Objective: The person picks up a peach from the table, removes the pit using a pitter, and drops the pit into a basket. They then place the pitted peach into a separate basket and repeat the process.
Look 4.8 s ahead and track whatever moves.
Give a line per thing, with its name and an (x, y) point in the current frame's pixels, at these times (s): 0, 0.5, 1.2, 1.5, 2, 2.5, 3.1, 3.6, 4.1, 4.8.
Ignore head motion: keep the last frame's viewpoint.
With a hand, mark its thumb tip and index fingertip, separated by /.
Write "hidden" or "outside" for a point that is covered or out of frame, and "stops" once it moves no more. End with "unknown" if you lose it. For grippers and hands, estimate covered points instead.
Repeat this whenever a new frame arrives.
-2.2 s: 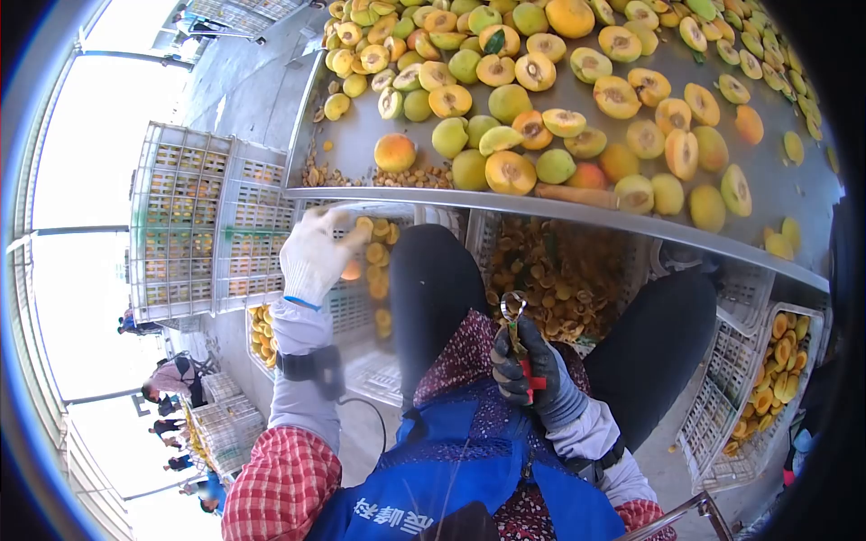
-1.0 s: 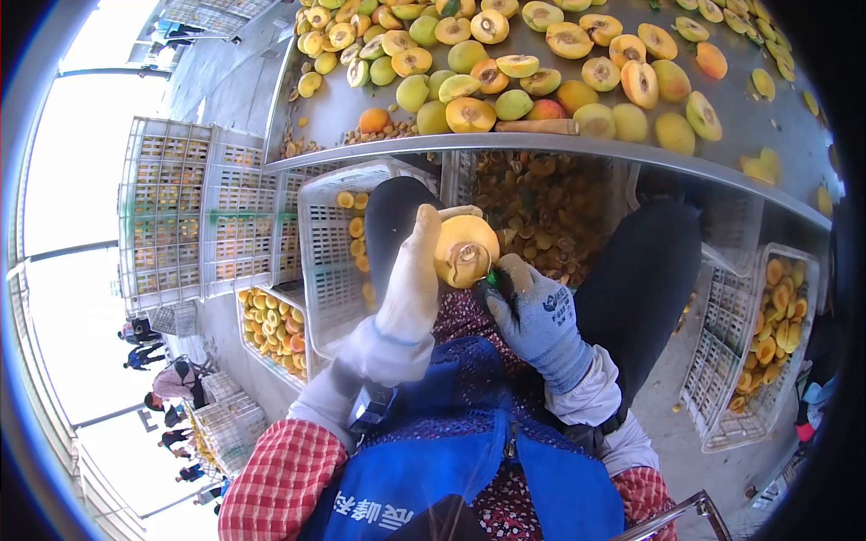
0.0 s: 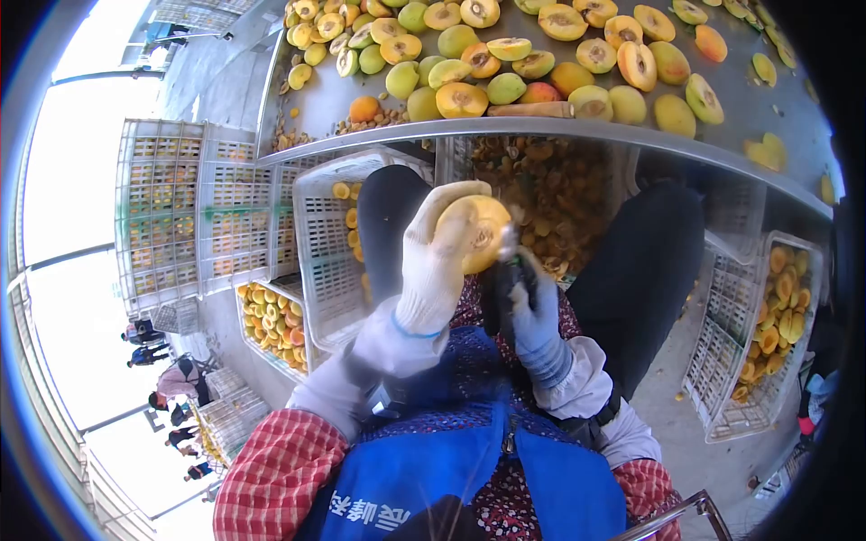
red and green pitter: (507, 264) (516, 252) (494, 282) (486, 281) (494, 298) (486, 294) (474, 300) (497, 257) (510, 233) (503, 252)
yellow-orange peach half: (478, 233) (458, 242) (473, 250) (470, 250) (485, 245) (482, 251) (471, 257) (303, 221) hidden hidden
small orange peach half: (364, 110) (364, 110) (364, 110) (364, 110) (364, 110) (364, 110) (364, 110) (364, 110) (373, 106) (479, 225)
left hand: (476, 215)/(482, 196) (455, 232)/(469, 209) (461, 228)/(477, 216) (471, 232)/(479, 214) (492, 238)/(497, 214) (475, 228)/(494, 226) (451, 227)/(470, 232) (306, 218)/(293, 211) (387, 110)/(374, 98) (470, 201)/(482, 199)
right hand: (499, 283)/(494, 248) (480, 283)/(492, 236) (476, 304)/(479, 264) (475, 297)/(480, 263) (505, 272)/(480, 316) (498, 271)/(467, 306) (484, 275)/(468, 315) (497, 256)/(481, 262) (507, 222)/(489, 240) (483, 260)/(478, 247)

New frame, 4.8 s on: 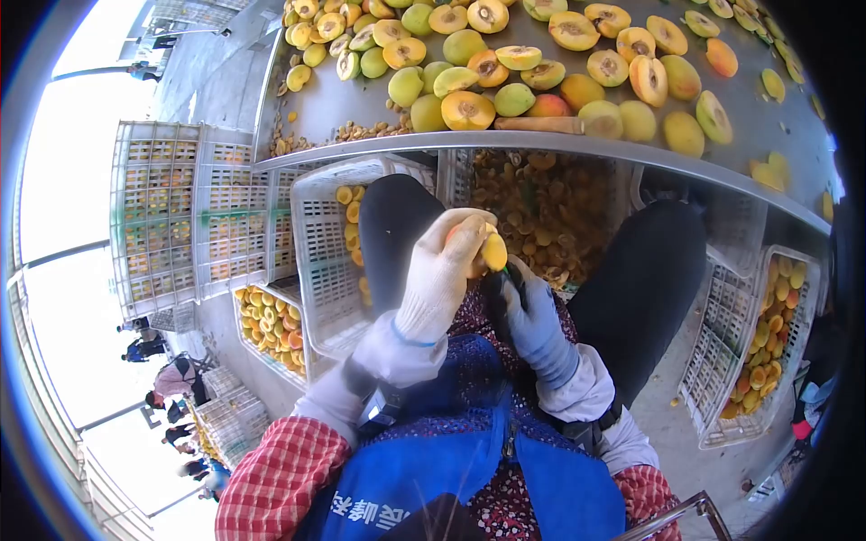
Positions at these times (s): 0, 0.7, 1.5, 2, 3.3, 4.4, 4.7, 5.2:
red and green pitter: (509, 275) (493, 292) (500, 322) (503, 285) (519, 280) (515, 303) (510, 305) (522, 322)
small orange peach half: (486, 249) (474, 270) (497, 282) (374, 221) hidden hidden hidden hidden
large yellow-green peach half: (428, 114) (428, 114) (428, 114) (428, 114) (488, 250) (497, 281) (495, 279) (515, 270)
left hand: (478, 224)/(490, 221) (455, 232)/(492, 246) (497, 251)/(513, 265) (363, 194)/(380, 201) (492, 240)/(504, 206) (501, 263)/(525, 245) (506, 267)/(526, 252) (535, 264)/(545, 244)
right hand: (489, 283)/(483, 268) (488, 308)/(487, 268) (508, 300)/(494, 345) (514, 267)/(499, 286) (510, 299)/(518, 272) (501, 328)/(497, 291) (498, 327)/(491, 309) (536, 292)/(516, 346)

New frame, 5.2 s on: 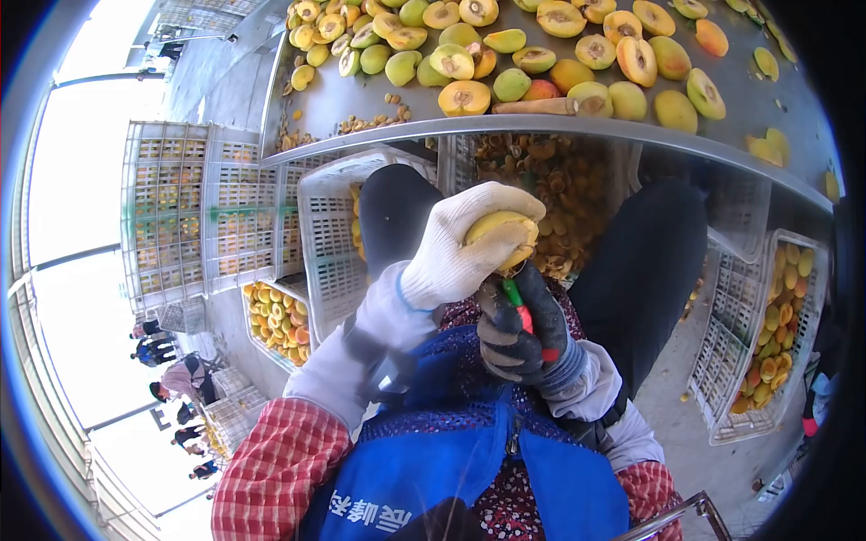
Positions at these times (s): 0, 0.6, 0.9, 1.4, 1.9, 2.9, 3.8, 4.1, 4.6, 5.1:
red and green pitter: (513, 293) (506, 261) (508, 241) (514, 229) (500, 271) (497, 297) (498, 248) (520, 236) (510, 236) (513, 261)
large yellow-green peach half: (503, 239) (337, 215) hidden hidden hidden hidden hidden hidden hidden hidden
orange-fleshed peach half: (464, 99) (464, 99) (464, 99) (484, 193) (483, 234) (501, 251) hidden hidden hidden hidden
small green peach half: (432, 73) (432, 73) (432, 73) (432, 73) (432, 73) (432, 73) (432, 73) (443, 68) (487, 206) (496, 226)
left hand: (521, 231)/(532, 213) (338, 200)/(336, 192) (449, 98)/(417, 87) (494, 189)/(488, 159) (464, 199)/(483, 196) (488, 214)/(509, 223) (352, 139)/(340, 135) (459, 82)/(441, 48) (462, 163)/(504, 164) (502, 204)/(513, 200)
right hand: (527, 264)/(507, 317) (520, 244)/(492, 267) (503, 244)/(494, 250) (510, 242)/(510, 227) (492, 291)/(501, 262) (509, 274)/(496, 318) (505, 232)/(485, 256) (525, 216)/(506, 237) (504, 253)/(509, 231) (499, 283)/(503, 253)

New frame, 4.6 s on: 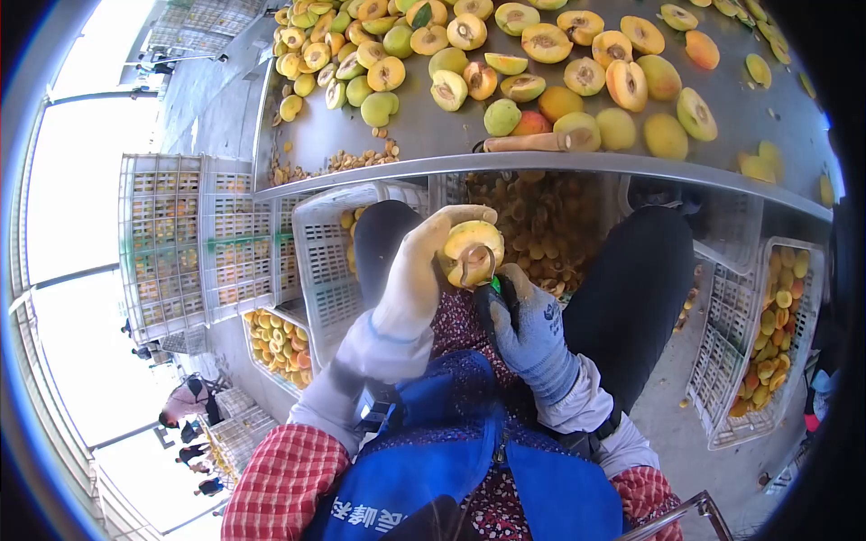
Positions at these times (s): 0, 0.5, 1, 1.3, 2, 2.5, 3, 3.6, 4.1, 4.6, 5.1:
red and green pitter: (495, 284) (499, 307) (496, 331) (496, 311) (504, 268) (501, 256) (502, 294) (500, 322) (491, 331) (487, 303) (507, 273)
small green peach half: (474, 253) (481, 276) (493, 281) (493, 274) hidden hidden hidden hidden hidden hidden hidden
green-skinned peach half: (379, 108) (379, 108) (379, 108) (379, 108) (379, 108) (476, 213) (486, 269) (489, 279) (488, 286) (376, 272) hidden
left hand: (445, 219)/(488, 214) (484, 264)/(497, 253) (504, 262)/(520, 262) (483, 243)/(507, 258) (363, 141)/(350, 132) (445, 209)/(484, 174) (463, 249)/(490, 232) (496, 291)/(498, 241) (496, 271)/(507, 265) (329, 240)/(377, 235) (470, 114)/(458, 71)
right hand: (490, 301)/(494, 278) (486, 328)/(490, 299) (514, 315)/(474, 344) (509, 291)/(501, 324) (513, 249)/(492, 273) (497, 275)/(497, 256) (491, 313)/(496, 279) (504, 307)/(482, 345) (500, 306)/(485, 351) (502, 281)/(485, 313) (513, 264)/(496, 285)

